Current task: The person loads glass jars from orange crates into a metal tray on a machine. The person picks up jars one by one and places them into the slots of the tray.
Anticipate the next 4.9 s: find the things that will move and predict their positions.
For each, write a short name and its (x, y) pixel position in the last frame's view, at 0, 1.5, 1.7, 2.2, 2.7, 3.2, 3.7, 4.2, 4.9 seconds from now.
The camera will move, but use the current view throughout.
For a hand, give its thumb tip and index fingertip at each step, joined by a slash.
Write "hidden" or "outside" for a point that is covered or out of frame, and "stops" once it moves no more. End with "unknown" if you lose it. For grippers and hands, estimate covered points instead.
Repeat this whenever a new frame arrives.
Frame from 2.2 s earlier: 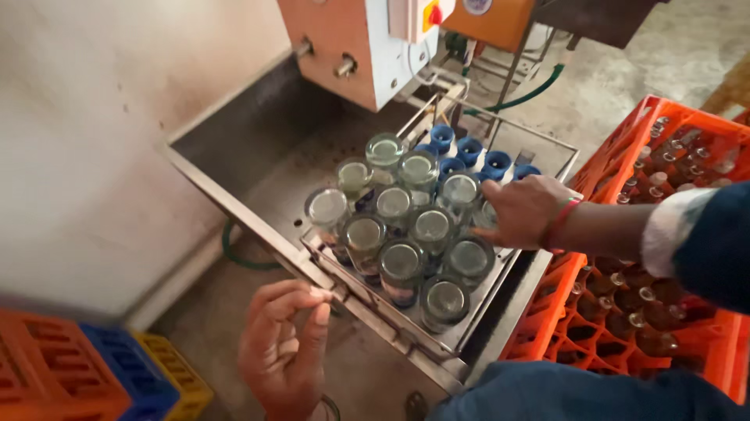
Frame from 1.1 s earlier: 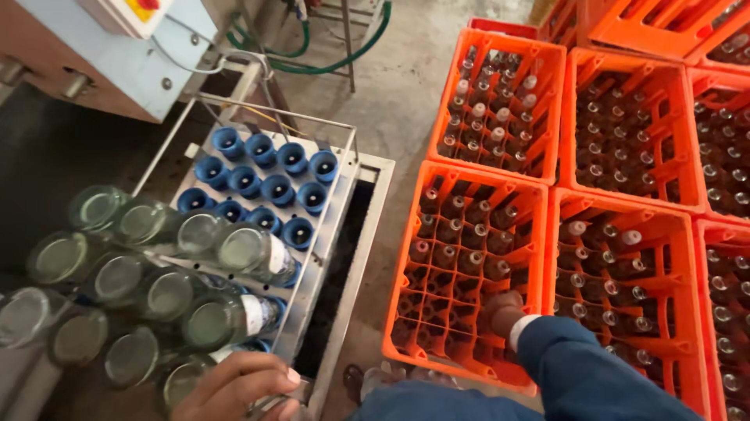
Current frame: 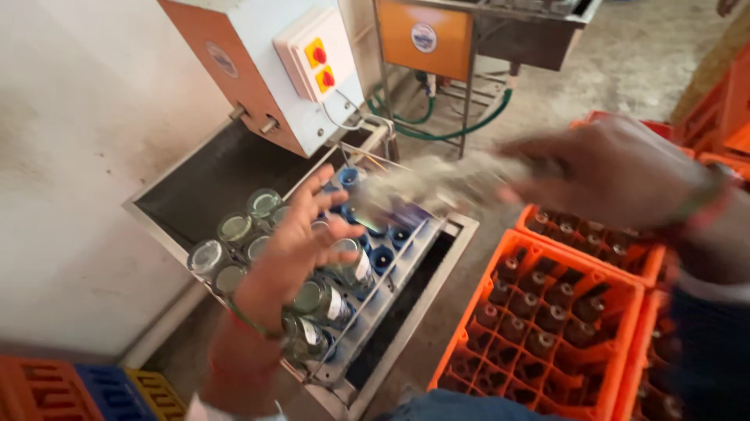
clear glass bottle with label: (434, 191) (296, 199) (292, 199) (295, 190) stops
clear glass bottle with label: hidden hidden hidden hidden hidden (536, 311) (446, 161) (310, 150) (311, 168)
left hand: (339, 220)/(329, 176) (256, 169)/(245, 149) (224, 201)/(216, 178) (183, 238)/(174, 217) (219, 283)/(212, 254) (404, 312)/(405, 288) (350, 189)/(350, 171) (310, 145)/(299, 112) (293, 145)/(284, 125)
right hand: (510, 196)/(499, 154) (318, 201)/(289, 200) (307, 214)/(288, 191) (284, 195)/(305, 181) (491, 230)/(504, 228) (521, 306)/(527, 303) (498, 146)/(494, 126) (328, 185)/(324, 165) (322, 183)/(301, 162)

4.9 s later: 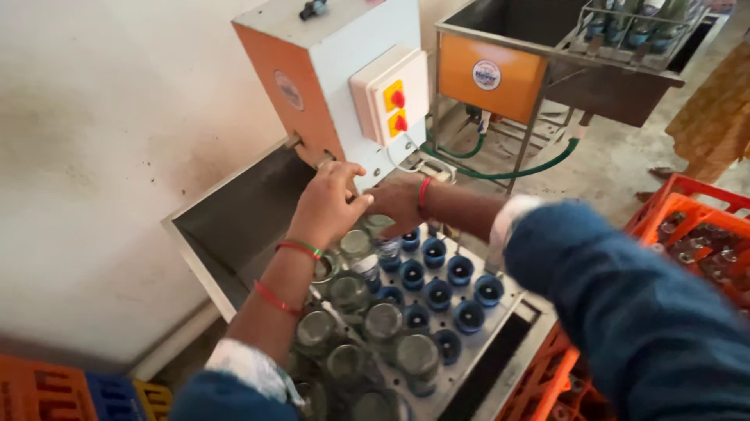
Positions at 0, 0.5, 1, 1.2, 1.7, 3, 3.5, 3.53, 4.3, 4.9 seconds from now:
clear glass bottle with label: hidden hidden hidden hidden hidden (570, 403) (634, 388) (643, 379) (376, 222) (419, 256)
left hand: (368, 202)/(360, 177) (355, 220)/(352, 219) (366, 213)/(361, 205) (384, 218)/(360, 191) (392, 221)/(377, 201) outside/(434, 378) outside/(413, 375) (420, 420)/(418, 361) (384, 234)/(362, 194) (435, 234)/(399, 215)
right hand: (386, 239)/(365, 211) (370, 204)/(391, 198) (367, 196)/(389, 196) (411, 208)/(420, 199) (388, 266)/(395, 241) (558, 385)/(560, 370) (626, 399)/(637, 379) (638, 378)/(646, 356) (415, 257)/(406, 229) (451, 229)/(448, 211)

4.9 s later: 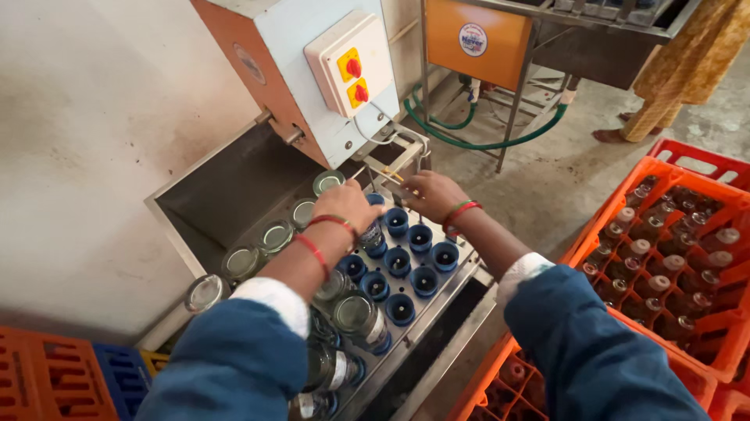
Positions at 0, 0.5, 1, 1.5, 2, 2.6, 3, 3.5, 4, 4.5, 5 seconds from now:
clear glass bottle with label: (368, 230) (366, 236) (327, 189) (344, 196) (363, 219) stops
clear glass bottle with label: hidden hidden hidden hidden hidden (522, 393) (424, 289) (325, 222) (339, 230) (331, 243) (329, 231)
left hand: (383, 209)/(351, 192) (375, 212)/(351, 200) (322, 210)/(318, 167) (343, 185)/(348, 180) (324, 217)/(319, 182) (359, 360)/(365, 317) (336, 334)/(328, 247) (328, 246)/(321, 198) (338, 255)/(323, 203) (313, 253)/(308, 231) (326, 267)/(314, 241)
right hand: (405, 204)/(403, 188) (395, 196)/(383, 169) (353, 233)/(333, 202) (340, 223)/(356, 215) (433, 220)/(458, 214) (509, 375)/(514, 378) (495, 246)/(486, 226) (341, 241)/(327, 208) (349, 251)/(330, 202) (359, 253)/(322, 238) (348, 249)/(342, 211)

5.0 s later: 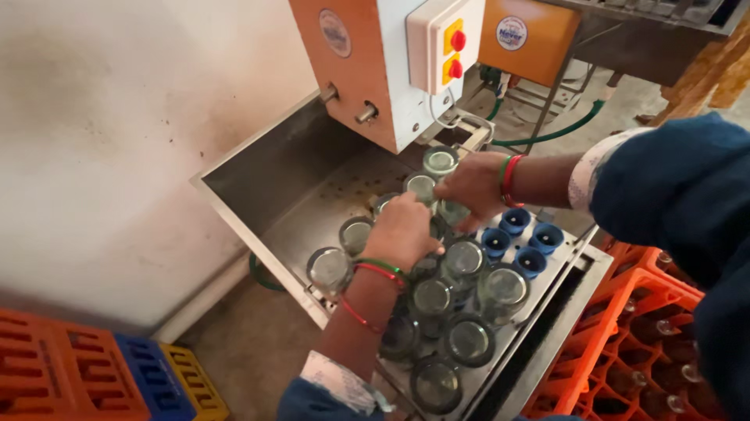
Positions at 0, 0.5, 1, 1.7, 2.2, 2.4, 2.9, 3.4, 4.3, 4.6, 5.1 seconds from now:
clear glass bottle with label: (451, 214) (455, 212) (465, 240) (454, 240) (448, 251) (445, 251) (458, 252) (461, 240) stops
clear glass bottle with label: hidden hidden hidden hidden hidden hidden (649, 399) (561, 99) (453, 185) (447, 175) (453, 173)
left hand: (441, 254)/(423, 226) (450, 244)/(427, 218) (482, 230)/(431, 200) (460, 245)/(428, 213) (448, 243)/(403, 224) (444, 244)/(406, 227) (463, 237)/(421, 215) (488, 77)/(487, 86) (468, 169)/(428, 139) (469, 161)/(427, 148) (448, 189)/(444, 151)
right hand: (463, 235)/(450, 195) (449, 221)/(451, 185) (548, 210)/(547, 186) (678, 222)/(698, 202) outside/(749, 364) (650, 380)/(653, 369) (640, 395)/(651, 392) (653, 83)/(630, 69) (666, 196)/(657, 186) (674, 217)/(661, 208) (707, 218)/(693, 209)

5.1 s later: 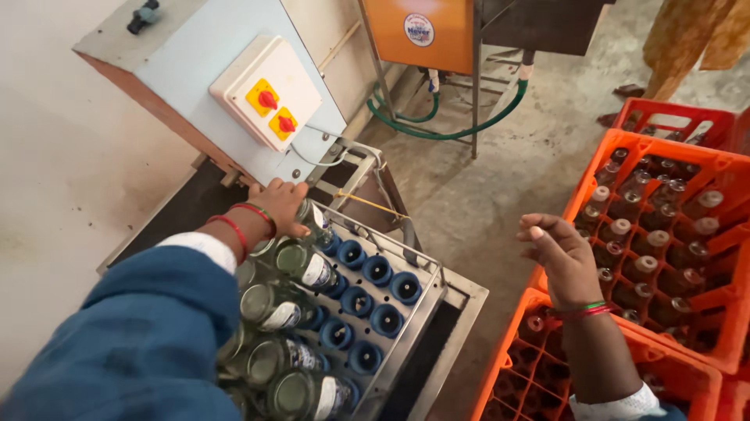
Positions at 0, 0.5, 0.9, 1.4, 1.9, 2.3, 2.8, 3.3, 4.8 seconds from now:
clear glass bottle with label: hidden hidden hidden (594, 397) (276, 327) (290, 302) (315, 315) (307, 320) (329, 325)
left hand: (307, 236)/(301, 197) (321, 219)/(291, 186) (324, 228)/(298, 183) (285, 375)/(269, 310) (199, 364)/(210, 275) (295, 323)/(269, 271) (317, 327)/(310, 276) (329, 412)/(300, 352) (350, 300)/(311, 285)
right hand: (538, 230)/(529, 220) (580, 273)/(569, 267) (560, 371)/(554, 356) (584, 390)/(593, 381) (394, 248)/(374, 222) (333, 317)/(323, 289) (342, 323)/(320, 278) (320, 301)/(305, 291) (511, 322)/(498, 325)

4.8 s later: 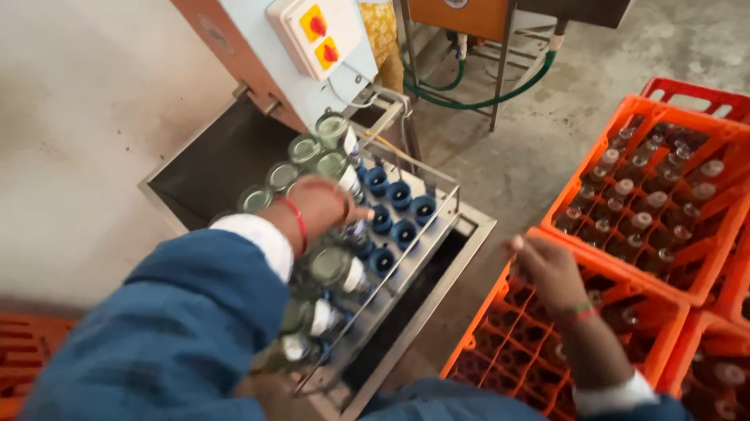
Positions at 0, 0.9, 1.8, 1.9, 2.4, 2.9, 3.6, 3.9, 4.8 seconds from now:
clear glass bottle with label: (353, 228) (346, 232) (339, 215) stops
clear glass bottle with label: hidden hidden (563, 359) (563, 359) (563, 359) (578, 356) (569, 333) (366, 197) (360, 227)
left hand: (372, 214)/(335, 203) (361, 228)/(321, 193) (336, 292)/(348, 249) (336, 293)/(348, 249) (339, 294)/(348, 248) (336, 292)/(346, 248) (358, 291)/(357, 240) (285, 246)/(309, 191) (374, 245)/(361, 201)
right hand: (516, 242)/(503, 249) (515, 388)/(514, 360) (517, 394)/(522, 374) (523, 389)/(525, 375) (544, 371)/(545, 354) (554, 349)/(566, 346) (571, 327)/(575, 314) (469, 159)/(457, 145) (381, 236)/(364, 198)

